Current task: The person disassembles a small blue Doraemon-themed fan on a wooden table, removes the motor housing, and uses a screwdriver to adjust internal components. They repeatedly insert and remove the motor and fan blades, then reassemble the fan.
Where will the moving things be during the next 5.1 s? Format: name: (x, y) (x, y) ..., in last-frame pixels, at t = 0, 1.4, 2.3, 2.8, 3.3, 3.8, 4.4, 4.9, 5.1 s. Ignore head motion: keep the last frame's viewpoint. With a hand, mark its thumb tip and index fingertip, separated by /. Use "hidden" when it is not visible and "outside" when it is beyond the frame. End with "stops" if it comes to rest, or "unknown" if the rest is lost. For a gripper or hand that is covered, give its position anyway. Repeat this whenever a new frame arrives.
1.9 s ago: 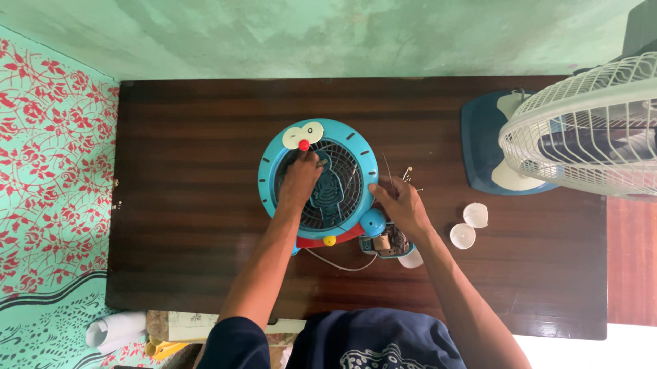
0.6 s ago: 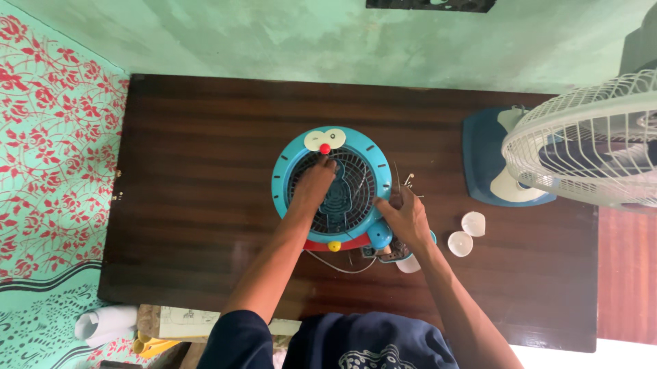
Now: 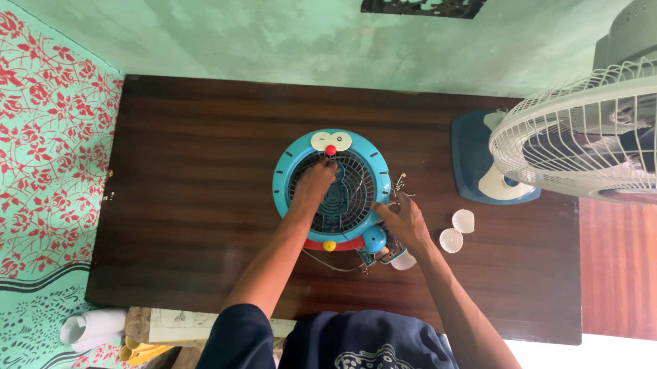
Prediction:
thin screwdriver with dark handle: (394, 194) (395, 194) (393, 196) (393, 197) (395, 197) (395, 197) (394, 196) (412, 208) (420, 213)
right hand: (376, 204)/(384, 199) (376, 204)/(385, 196) (373, 204)/(382, 196) (373, 203)/(382, 197) (374, 203)/(382, 196) (374, 203)/(381, 197) (374, 203)/(381, 195) (373, 201)/(377, 196) (396, 197)/(401, 192)

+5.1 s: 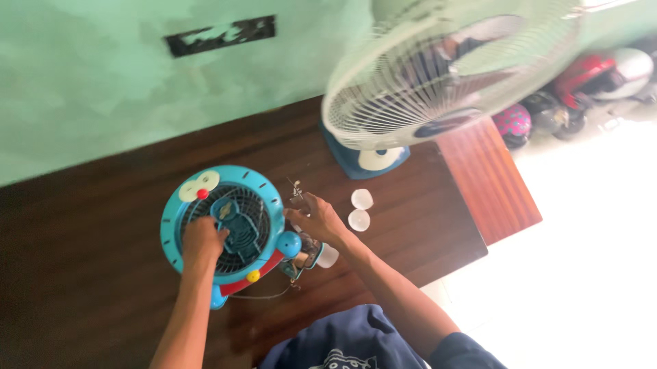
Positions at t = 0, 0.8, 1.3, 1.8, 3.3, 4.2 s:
thin screwdriver with dark handle: (315, 216) (347, 222) (378, 209) (359, 201) (313, 184) (306, 183)
left hand: (229, 228)/(219, 220) (348, 209)/(341, 208) (306, 196)/(302, 195) (303, 187)/(303, 190) (286, 196)/(288, 191) (237, 203)/(239, 193)
right hand: (289, 211)/(294, 205) (350, 230)/(336, 226) (377, 223)/(370, 220) (358, 212)/(350, 212) (310, 196)/(313, 192) (304, 192)/(302, 185)

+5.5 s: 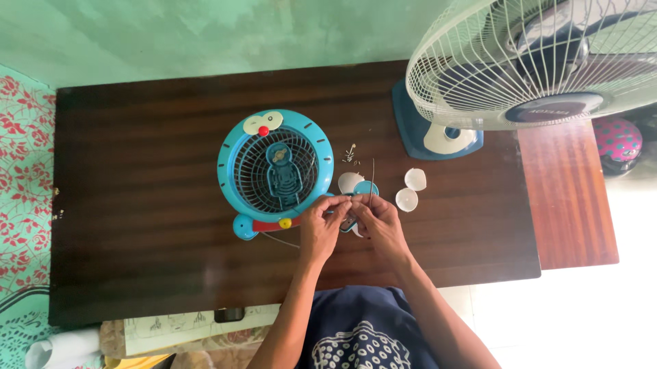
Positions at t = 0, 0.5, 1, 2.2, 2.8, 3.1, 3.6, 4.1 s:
thin screwdriver with dark handle: (372, 184) (372, 189) (375, 182) (327, 194) (316, 191) (332, 184) hidden hidden
left hand: (349, 203)/(349, 199) (348, 206)/(347, 187) (348, 202)/(346, 194) (260, 194)/(267, 190) (261, 194)/(267, 188) (261, 197)/(267, 191) (270, 193)/(274, 191) (240, 180)/(239, 173)
right hand: (357, 203)/(351, 205) (358, 204)/(353, 213) (361, 198)/(357, 202) (316, 199)/(304, 190) (303, 195)/(295, 187) (316, 182)/(307, 172) (278, 196)/(275, 184) (286, 179)/(284, 172)

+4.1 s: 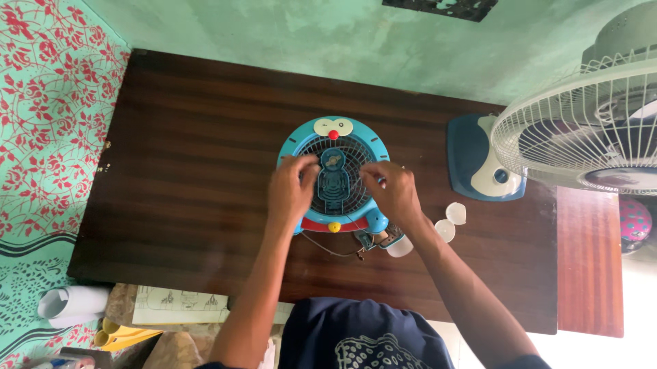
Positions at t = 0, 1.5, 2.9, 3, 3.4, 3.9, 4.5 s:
left hand: (317, 167)/(315, 160) (335, 163)/(324, 159) (337, 162)/(327, 160) (337, 163)/(327, 160) (338, 163)/(328, 161) (337, 163)/(327, 159) (332, 159)/(334, 159)
right hand: (363, 177)/(361, 171) (351, 161)/(344, 159) (352, 163)/(347, 158) (351, 161)/(347, 158) (349, 160)/(345, 155) (348, 158)/(346, 156) (353, 161)/(347, 156)

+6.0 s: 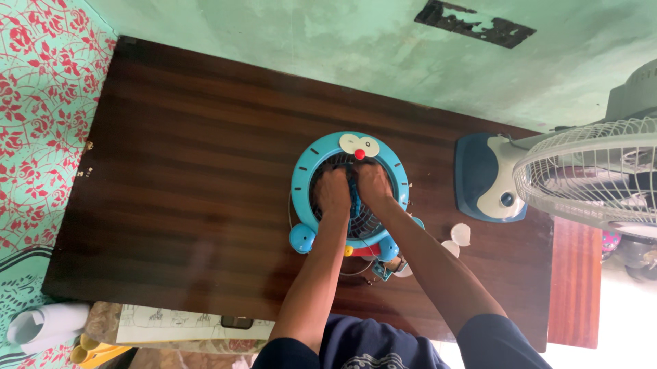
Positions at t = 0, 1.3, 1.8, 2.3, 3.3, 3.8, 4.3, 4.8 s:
blue Doraemon fan housing: (350, 192) (349, 191) (349, 189) (349, 189) (347, 195) (347, 195) (397, 194) (413, 201)
thin screwdriver with dark handle: hidden hidden hidden hidden hidden (414, 170) (424, 174) (431, 175)
left hand: (341, 171)/(343, 175) (344, 177)/(343, 174) (339, 172)/(341, 173) (338, 175)/(341, 178) (351, 162)/(364, 161) (330, 163)/(297, 126) (382, 201)/(378, 170) (405, 229)/(426, 203)
right hand: (359, 172)/(352, 168) (360, 173)/(352, 168) (357, 174)/(351, 167) (358, 176)/(356, 174) (384, 197)/(387, 172) (407, 177)/(407, 164) (407, 178)/(394, 170) (399, 173)/(391, 176)

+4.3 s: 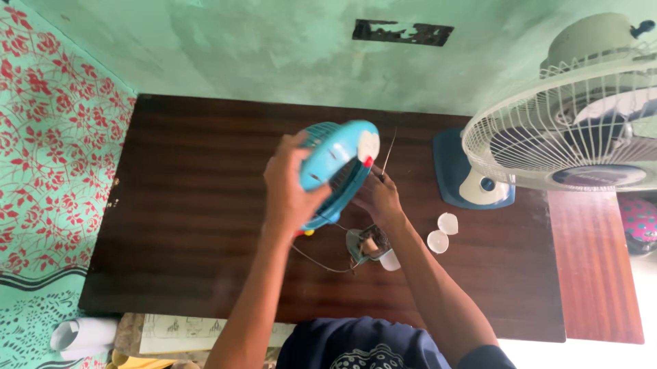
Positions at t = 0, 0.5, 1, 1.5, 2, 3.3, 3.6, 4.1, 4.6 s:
blue Doraemon fan housing: (331, 174) (348, 178) (297, 177) (312, 188) (318, 199) stops
thin screwdriver with dark handle: (385, 164) (395, 165) (405, 166) (365, 175) (390, 171) (361, 160) (361, 159) (279, 121) (292, 156)
left hand: (325, 184)/(311, 157) (354, 208)/(359, 178) (263, 167)/(250, 156) (277, 171)/(260, 155) (282, 173)/(255, 153) (327, 170)/(325, 167) (325, 170)/(325, 162) (278, 132)/(285, 138) (294, 154)/(312, 152)
right hand: (369, 170)/(359, 166) (374, 170)/(367, 175) (394, 175)/(384, 176) (353, 175)/(364, 190) (382, 177)/(374, 177) (339, 168)/(336, 177) (336, 179)/(337, 185) (342, 199)/(338, 201) (329, 173)/(324, 178)

